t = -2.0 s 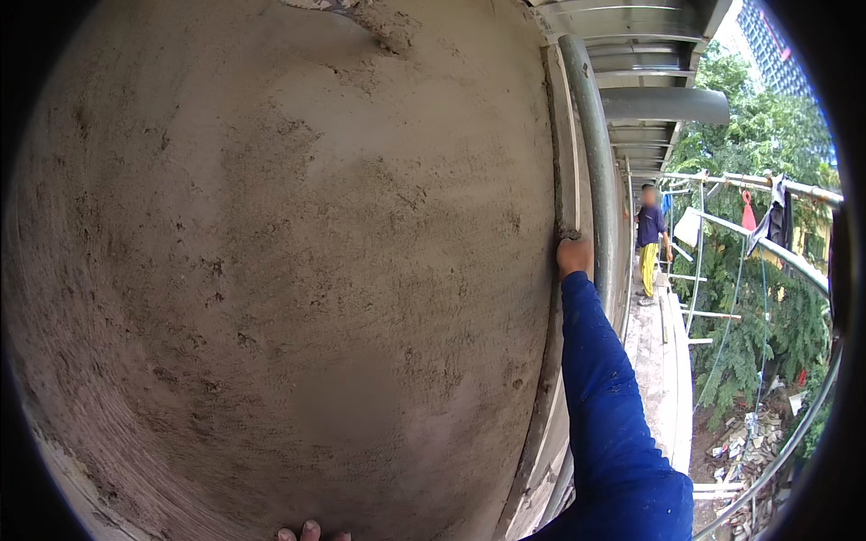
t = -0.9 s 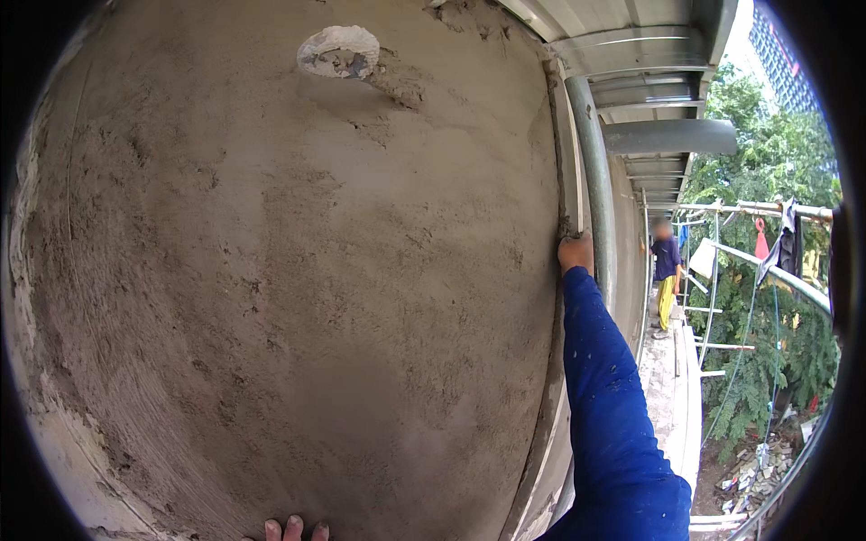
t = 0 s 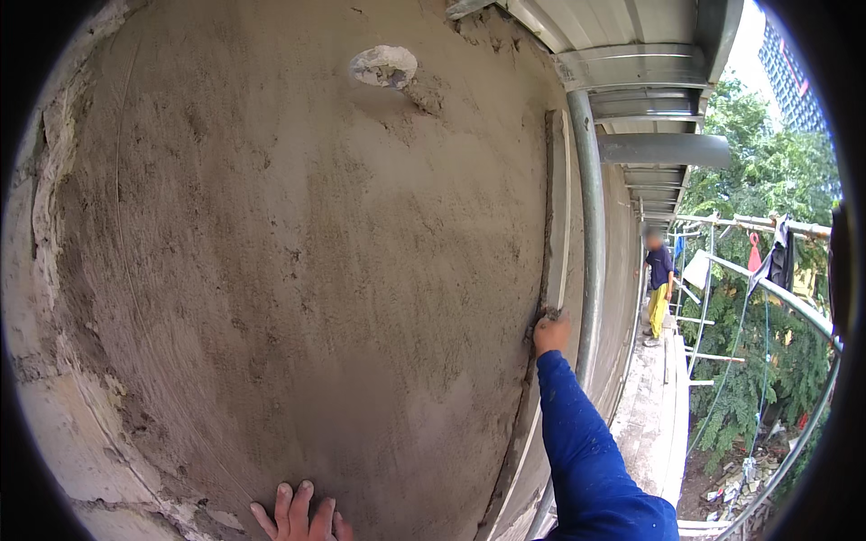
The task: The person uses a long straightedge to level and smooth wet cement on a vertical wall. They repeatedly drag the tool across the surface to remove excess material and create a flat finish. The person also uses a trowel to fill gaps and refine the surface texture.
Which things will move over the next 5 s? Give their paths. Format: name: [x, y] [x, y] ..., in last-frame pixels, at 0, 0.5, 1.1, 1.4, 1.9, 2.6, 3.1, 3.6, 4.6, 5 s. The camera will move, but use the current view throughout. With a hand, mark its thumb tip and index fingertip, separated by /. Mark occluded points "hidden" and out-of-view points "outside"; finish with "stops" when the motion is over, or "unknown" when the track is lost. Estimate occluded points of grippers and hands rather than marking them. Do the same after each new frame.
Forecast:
long pale straightedge: [533, 385] [554, 306] [499, 432] [543, 334] [544, 324] [553, 307] [519, 410] [562, 303] [554, 280] [536, 332]
right hand: [542, 320]/[555, 308] [559, 227]/[567, 225] [519, 366]/[528, 360] [554, 257]/[563, 254] [552, 248]/[563, 238] [558, 226]/[568, 220] [530, 332]/[538, 325] [568, 227]/[575, 219] [555, 194]/[560, 198] [538, 230]/[549, 231]

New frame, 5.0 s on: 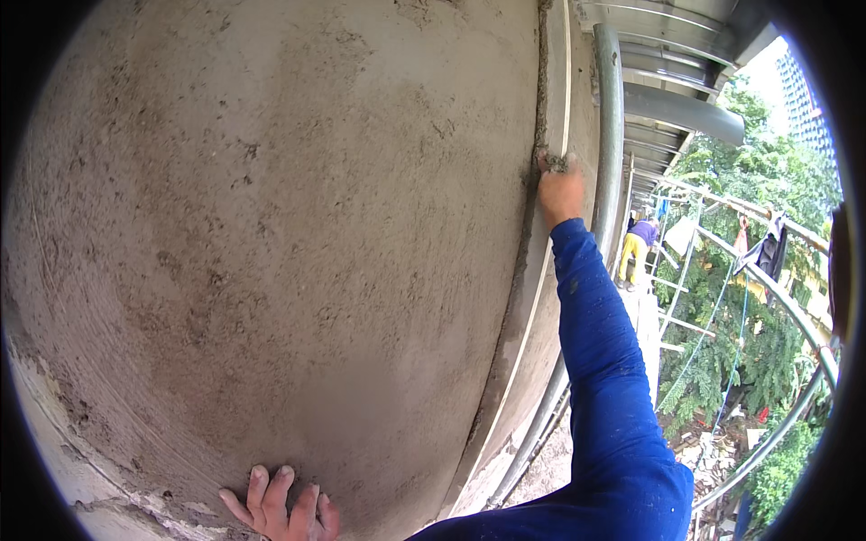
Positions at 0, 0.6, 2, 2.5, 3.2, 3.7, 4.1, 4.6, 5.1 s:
long pale straightedge: [533, 270] [469, 412] [474, 382] [504, 299] [526, 270] [495, 355] [541, 230] [502, 325] [522, 300]
right hand: [545, 160]/[557, 163] [483, 326]/[499, 323] [484, 269]/[506, 272] [510, 195]/[527, 192] [529, 163]/[545, 162] [503, 267]/[521, 273] [560, 147]/[568, 144] [495, 217]/[518, 218] [524, 190]/[543, 195]

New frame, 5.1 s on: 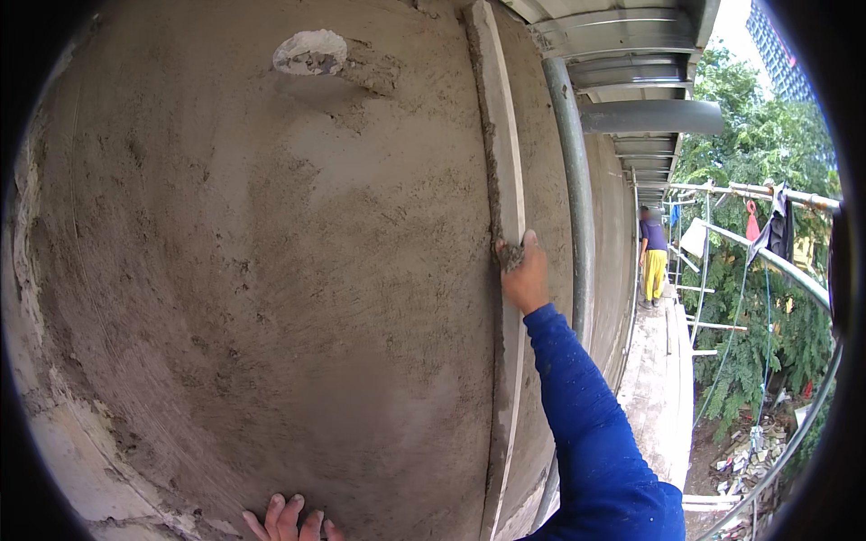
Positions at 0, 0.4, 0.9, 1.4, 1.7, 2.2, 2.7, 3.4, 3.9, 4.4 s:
long pale straightedge: [511, 345] [534, 323] [475, 405] [480, 392] [481, 427] [481, 399] [504, 363] [436, 444] [348, 479] [299, 480]
left hand: [329, 525]/[317, 516] [336, 523]/[327, 514] [330, 520]/[321, 512] [325, 515]/[317, 507] [324, 517]/[316, 508] [324, 515]/[315, 506] [320, 515]/[312, 508] [339, 519]/[330, 511] [369, 496]/[317, 480] [309, 467]/[273, 465]
right hand: [499, 243]/[519, 243] [529, 230]/[543, 230] [454, 313]/[479, 311] [452, 300]/[476, 298] [451, 341]/[475, 338] [450, 321]/[467, 308] [478, 280]/[497, 279] [426, 456]/[442, 445] [362, 506]/[364, 486] [323, 513]/[321, 486]

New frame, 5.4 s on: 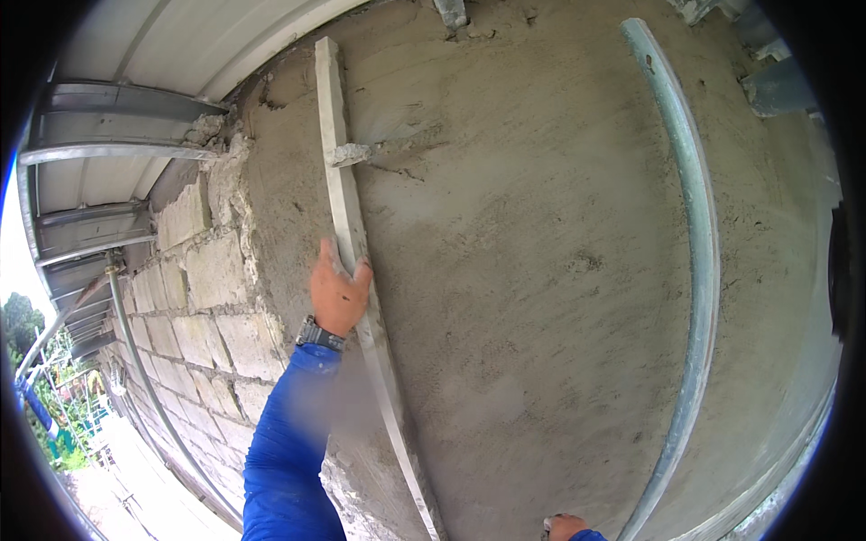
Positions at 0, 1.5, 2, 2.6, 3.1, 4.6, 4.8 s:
long pale straightedge: [371, 338] [367, 382] [382, 404] [455, 458] [541, 426] [665, 326] [671, 330]
left hand: [364, 258]/[330, 232] [340, 308]/[307, 293] [373, 341]/[335, 329] [463, 444]/[444, 440] [555, 402]/[533, 394] [646, 279]/[667, 255] [643, 249]/[662, 231]
right hand: [542, 534]/[545, 528] outside [539, 529]/[536, 528] [523, 533]/[529, 530] [514, 479]/[545, 460] [713, 403]/[715, 400] [685, 414]/[687, 411]

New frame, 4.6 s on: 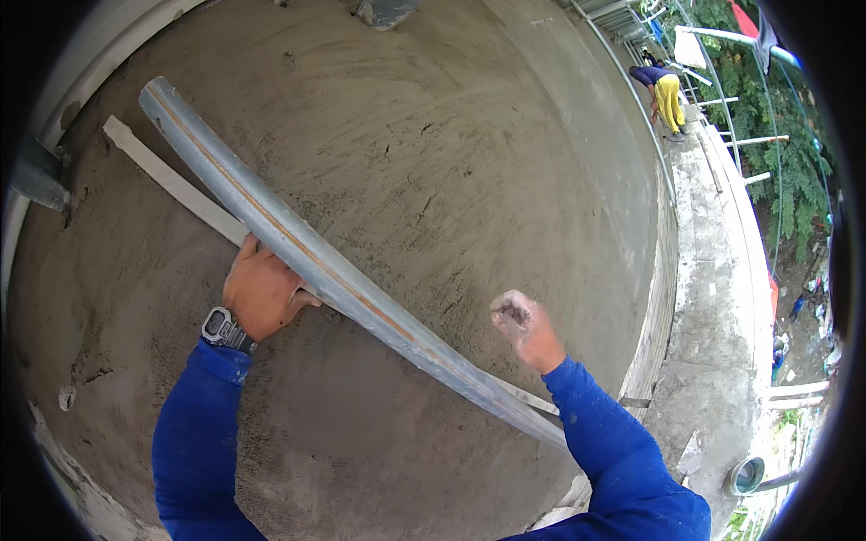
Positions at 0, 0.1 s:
left hand: [311, 299]/[314, 261] [290, 275]/[297, 244]
right hand: [495, 320]/[495, 315] [484, 341]/[486, 337]

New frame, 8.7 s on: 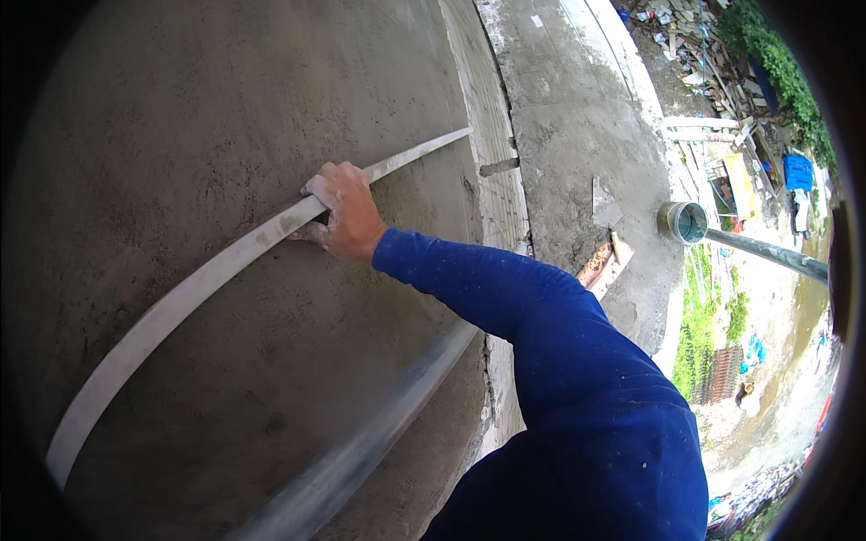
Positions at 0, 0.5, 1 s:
long pale straightedge: [223, 266] [186, 247] [176, 245]
right hand: [296, 230]/[309, 191] [297, 200]/[310, 165] [314, 161]/[327, 132]

